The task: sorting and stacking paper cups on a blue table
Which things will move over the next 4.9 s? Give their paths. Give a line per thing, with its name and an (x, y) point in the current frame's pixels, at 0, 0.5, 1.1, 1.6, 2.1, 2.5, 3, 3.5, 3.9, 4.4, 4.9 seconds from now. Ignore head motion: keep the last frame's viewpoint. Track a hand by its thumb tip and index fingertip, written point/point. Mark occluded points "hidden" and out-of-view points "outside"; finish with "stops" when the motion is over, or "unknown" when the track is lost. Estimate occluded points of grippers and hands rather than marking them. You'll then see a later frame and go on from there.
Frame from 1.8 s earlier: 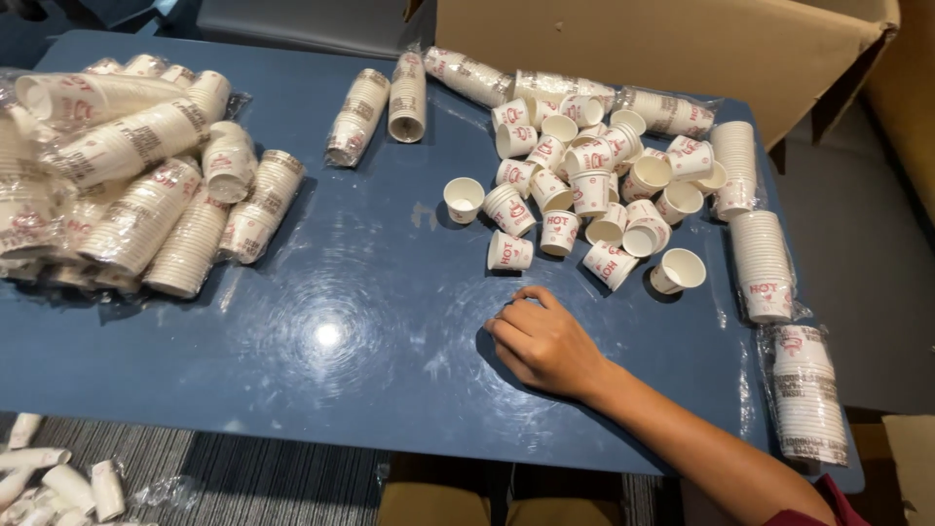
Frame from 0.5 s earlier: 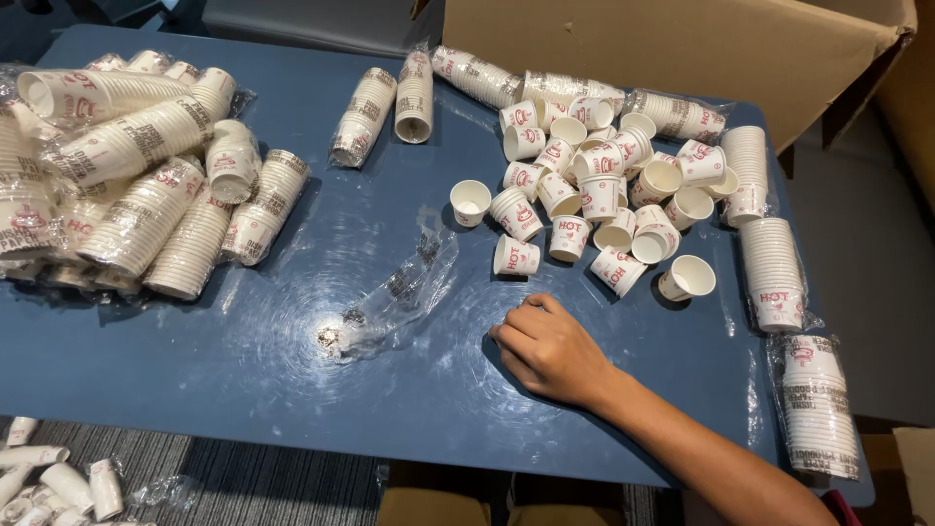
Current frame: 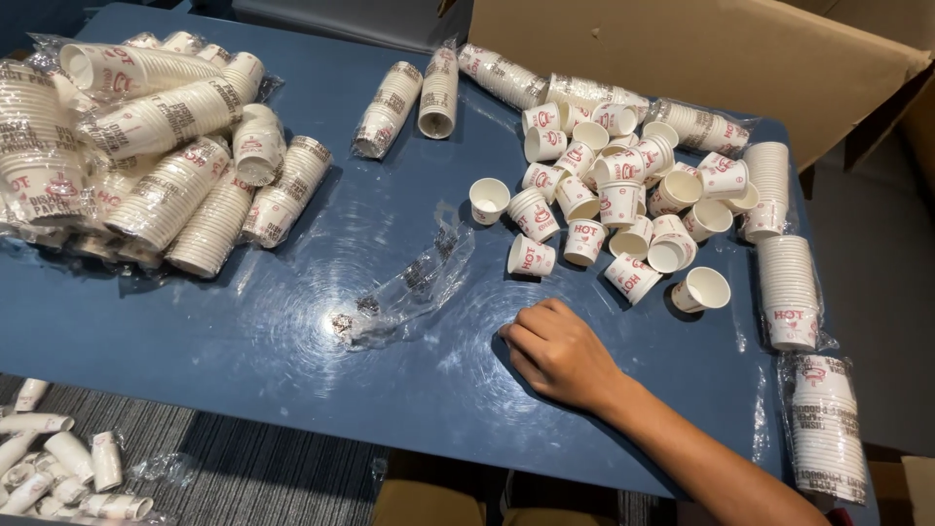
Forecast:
clear plastic sleeve: (412, 283) (412, 283) (412, 283) (411, 263) (337, 264) stops
bunch of clear plastic wrappers: hidden hidden (172, 311) (195, 313) stops
white paper cup with red print: (530, 257) (530, 257) (530, 257) (536, 252) (536, 256) (541, 293) (528, 308) stops
white paper cup with red print: (584, 243) (584, 243) (584, 243) (584, 243) (584, 243) (584, 243) (584, 243) (573, 236) (578, 248) (546, 287) (534, 305)
short stack of paper cups: (532, 213) (532, 213) (532, 213) (532, 213) (532, 213) (532, 213) (532, 213) (532, 213) (538, 202) (424, 175) (472, 197)
right hand: (512, 351)/(506, 335) (508, 350)/(502, 336) (513, 351)/(506, 335) (553, 301)/(528, 262) (545, 286)/(553, 271) (536, 321)/(551, 307) (588, 248)/(586, 219) (582, 250)/(584, 225) (591, 262)/(588, 246) (555, 307)/(551, 297) (557, 302)/(552, 288)

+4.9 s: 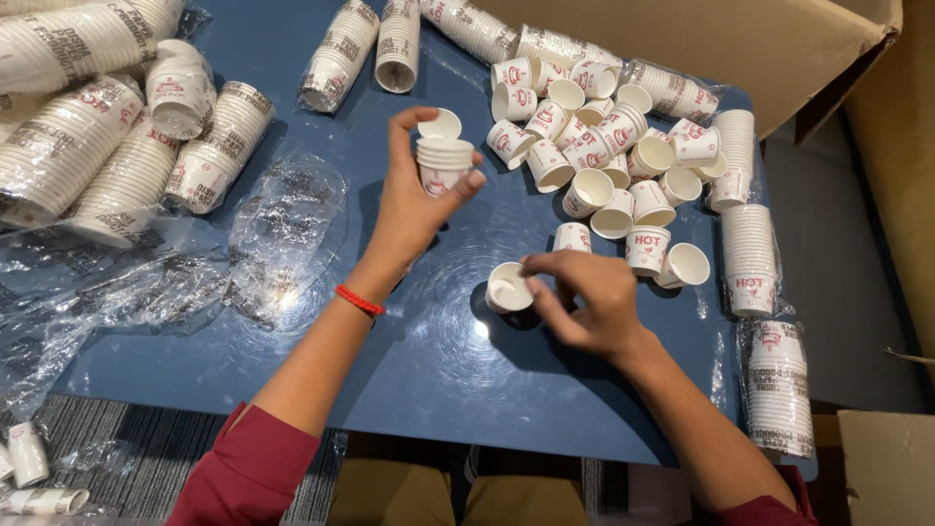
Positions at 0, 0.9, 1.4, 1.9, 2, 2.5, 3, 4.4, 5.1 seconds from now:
short stack of paper cups: (444, 165) (483, 196) (513, 208) (464, 169) (451, 161) (456, 166) (503, 218) (471, 189) (469, 193)
white paper cup with red print: (571, 240) (535, 216) (531, 205) (598, 197) (590, 210) (512, 284) (519, 284) (519, 284) hidden
white paper cup with red print: hidden hidden hidden hidden hidden hidden hidden (552, 219) (508, 296)
left hand: (480, 173)/(438, 122) (501, 219)/(496, 166) (529, 246)/(532, 176) (494, 185)/(461, 141) (480, 166)/(444, 131) (484, 179)/(450, 139) (516, 245)/(522, 187) (503, 196)/(479, 158) (502, 200)/(477, 165)
right hand: (534, 282)/(530, 267) (565, 240)/(550, 206) (534, 237)/(532, 220) (618, 203)/(599, 222) (611, 218)/(598, 232) (512, 312)/(522, 292) (532, 260)/(528, 231) (573, 236)/(576, 232) (507, 326)/(521, 312)

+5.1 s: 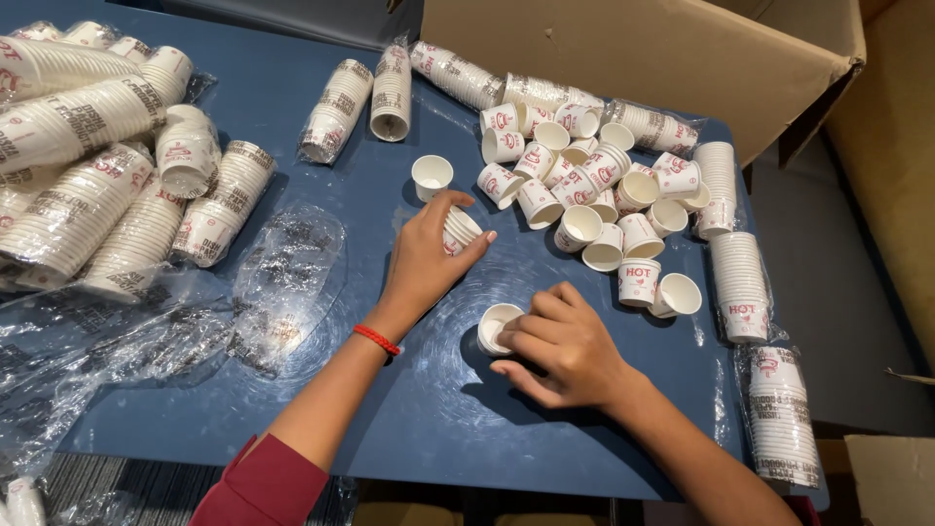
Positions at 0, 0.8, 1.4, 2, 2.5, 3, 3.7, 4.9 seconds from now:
short stack of paper cups: (460, 231) (495, 249) (472, 222) (468, 221) (502, 248) (482, 234) (492, 235) (476, 228)
white paper cup with red print: hidden hidden (563, 246) (507, 308) (512, 310) (512, 310) hidden hidden
white paper cup with red print: hidden hidden hidden hidden hidden (558, 236) (513, 310) hidden
left hand: (492, 236)/(467, 204) (511, 272)/(511, 221) (505, 221)/(483, 191) (504, 226)/(480, 193) (517, 278)/(527, 212) (515, 244)/(496, 190) (522, 258)/(500, 189) (513, 241)/(485, 177)
right hand: (502, 358)/(514, 344) (513, 261)/(515, 259) (586, 255)/(585, 260) (511, 333)/(523, 317) (539, 278)/(513, 268) (578, 262)/(593, 237) (556, 285)/(544, 273) (529, 339)/(513, 323)

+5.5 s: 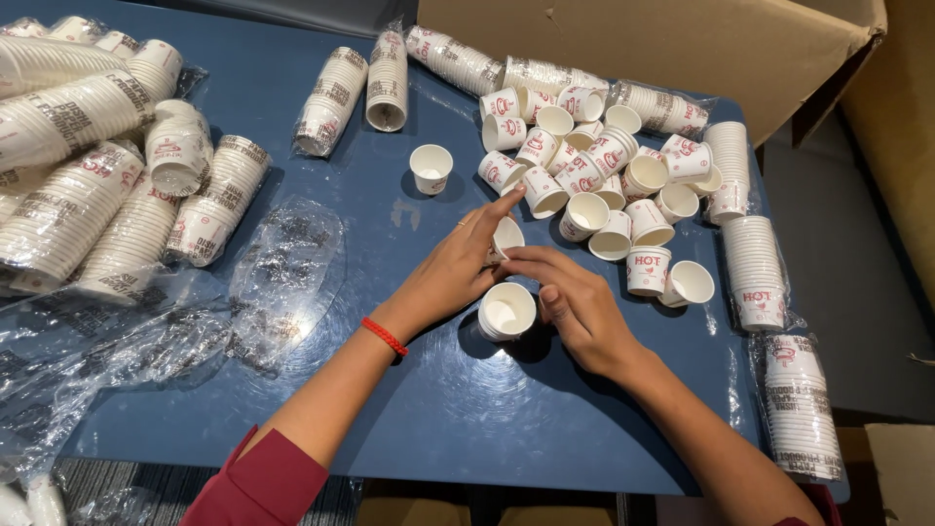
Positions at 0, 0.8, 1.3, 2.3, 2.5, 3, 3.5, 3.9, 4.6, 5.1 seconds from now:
white paper cup with red print: hidden (553, 240) (556, 241) (503, 303) (503, 303) (503, 303) (503, 303) hidden hidden hidden
white paper cup with red print: (431, 168) (450, 190) (460, 201) (485, 230) (492, 241) (544, 211) (545, 242) (502, 296) (501, 303) hidden
white paper cup with red print: (501, 172) (501, 172) (501, 172) (501, 172) (501, 172) (504, 173) (401, 171) (414, 177) (513, 219) (512, 287)
left hand: (514, 273)/(518, 187) (470, 226)/(458, 166) (475, 203)/(447, 204) (504, 256)/(499, 194) (507, 267)/(520, 202) (479, 196)/(516, 161) (420, 167)/(387, 143) (433, 175)/(396, 143) (500, 255)/(518, 190) (475, 216)/(466, 157)
right hand: (546, 282)/(511, 266) (576, 258)/(582, 238) (583, 258)/(587, 238) (542, 254)/(516, 250) (542, 258)/(508, 254) (563, 258)/(549, 232) (569, 276)/(560, 270) (518, 338)/(506, 325) (561, 268)/(531, 248) (522, 337)/(520, 319)

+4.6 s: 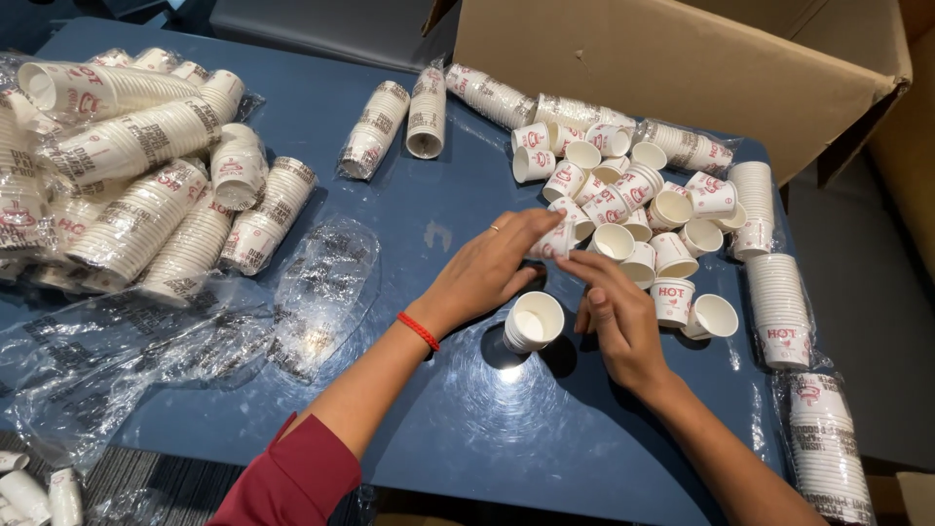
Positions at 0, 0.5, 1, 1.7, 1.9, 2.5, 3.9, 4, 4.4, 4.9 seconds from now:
white paper cup with red print: (552, 238) (551, 303) (539, 316) (533, 315) (533, 315) (533, 315) (533, 315) (533, 315) hidden hidden
white paper cup with red print: (533, 164) (533, 164) (529, 149) (501, 209) (530, 250) (609, 239) hidden hidden hidden hidden
white paper cup with red print: (530, 139) (530, 139) (525, 135) (511, 192) (537, 235) (484, 223) (608, 255) (595, 278) (536, 309) (546, 308)
white paper cup with red print: (571, 218) (571, 218) (571, 218) (571, 218) (571, 218) (571, 218) (571, 218) (571, 218) (571, 218) (529, 202)
left hand: (536, 273)/(557, 211) (511, 235)/(506, 179) (530, 184)/(562, 141) (516, 223)/(505, 192) (548, 268)/(542, 235) (515, 212)/(499, 211) (539, 235)/(539, 223) (535, 233)/(534, 222) (534, 243)/(538, 218) (540, 222)/(518, 184)
right hand: (597, 287)/(567, 267) (557, 352)/(556, 334) (551, 348)/(574, 338) (596, 277)/(600, 255) (582, 286)/(566, 273) (616, 281)/(609, 267) (613, 284)/(623, 268) (606, 304)/(619, 288) (535, 354)/(528, 312) (613, 279)/(607, 267)

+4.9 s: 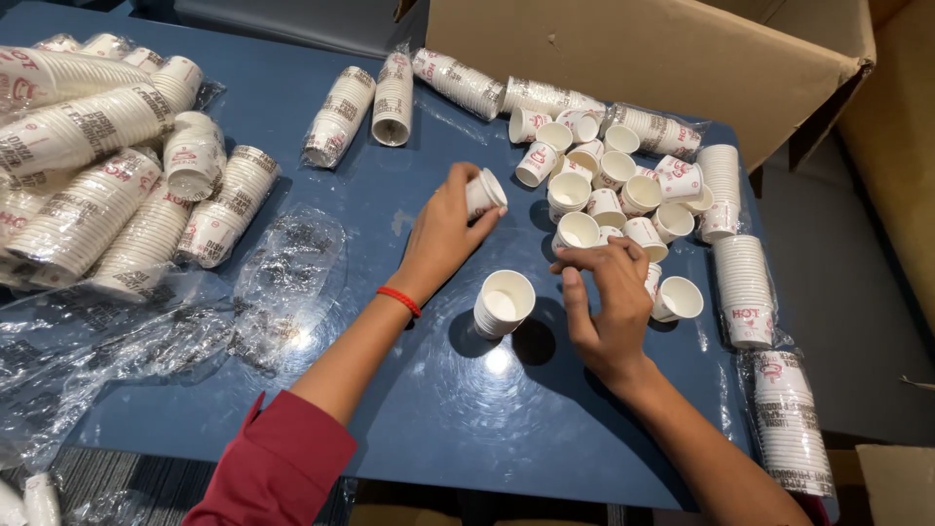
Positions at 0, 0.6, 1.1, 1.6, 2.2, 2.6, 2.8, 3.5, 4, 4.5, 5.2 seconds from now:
white paper cup with red print: (485, 193) (523, 248) (497, 302) (490, 299) (490, 299) (490, 299) hidden hidden hidden hidden hidden
white paper cup with red print: hidden hidden (479, 200) (489, 198) (578, 207) (545, 277) (497, 299) (513, 289) (513, 289) hidden hidden
few nested paper cups: (576, 235) (576, 235) (576, 235) (576, 235) (525, 223) (450, 196) (455, 197) (493, 218) (508, 247) (483, 228) (492, 234)
left hand: (501, 214)/(478, 176) (530, 272)/(549, 215) (497, 206)/(473, 165) (505, 217)/(484, 165) (513, 261)/(516, 229) (471, 201)/(443, 184) (475, 205)/(449, 183) (491, 240)/(502, 187) (512, 259)/(523, 224) (490, 242)/(496, 207) (513, 255)/(511, 196)
right hand: (567, 269)/(561, 257) (541, 265)/(543, 254) (524, 330)/(505, 308) (568, 263)/(562, 257) (589, 243)/(576, 224) (545, 330)/(546, 312) (499, 347)/(497, 329) (557, 260)/(550, 252) (527, 274)/(525, 258) (562, 296)/(539, 288) (535, 265)/(517, 262)

